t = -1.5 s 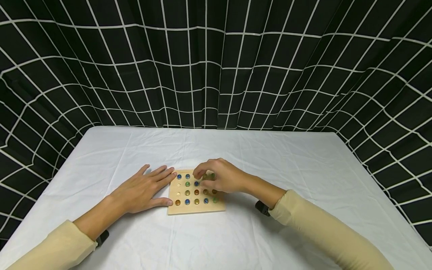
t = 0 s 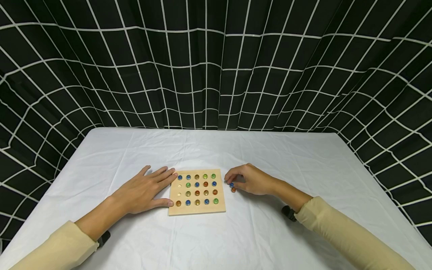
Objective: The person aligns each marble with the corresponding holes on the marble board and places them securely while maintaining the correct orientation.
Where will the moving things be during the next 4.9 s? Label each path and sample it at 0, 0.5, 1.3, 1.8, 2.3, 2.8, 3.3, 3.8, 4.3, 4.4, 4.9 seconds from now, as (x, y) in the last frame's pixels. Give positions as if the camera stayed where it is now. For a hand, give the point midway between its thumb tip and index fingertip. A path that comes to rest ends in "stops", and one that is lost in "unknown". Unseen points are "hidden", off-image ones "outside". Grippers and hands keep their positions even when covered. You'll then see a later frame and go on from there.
blue glass marble: (232, 185) (231, 184) (220, 178) (202, 182) (187, 189) (179, 193) stops
right hand: (232, 184) (233, 184) (221, 180) (203, 182) (187, 189) (181, 194) (182, 192) (205, 176) (225, 178) (229, 180) (234, 188)

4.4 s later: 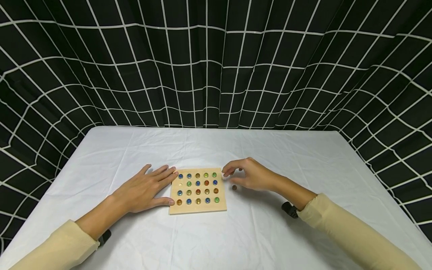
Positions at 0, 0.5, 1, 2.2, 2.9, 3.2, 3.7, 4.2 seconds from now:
amber glass marble: (234, 187) (234, 187) (234, 188) (212, 178) (187, 180) (181, 183) (180, 184) hidden
right hand: (230, 179) (235, 186) (237, 187) (216, 178) (190, 181) (183, 184) (181, 183) unknown

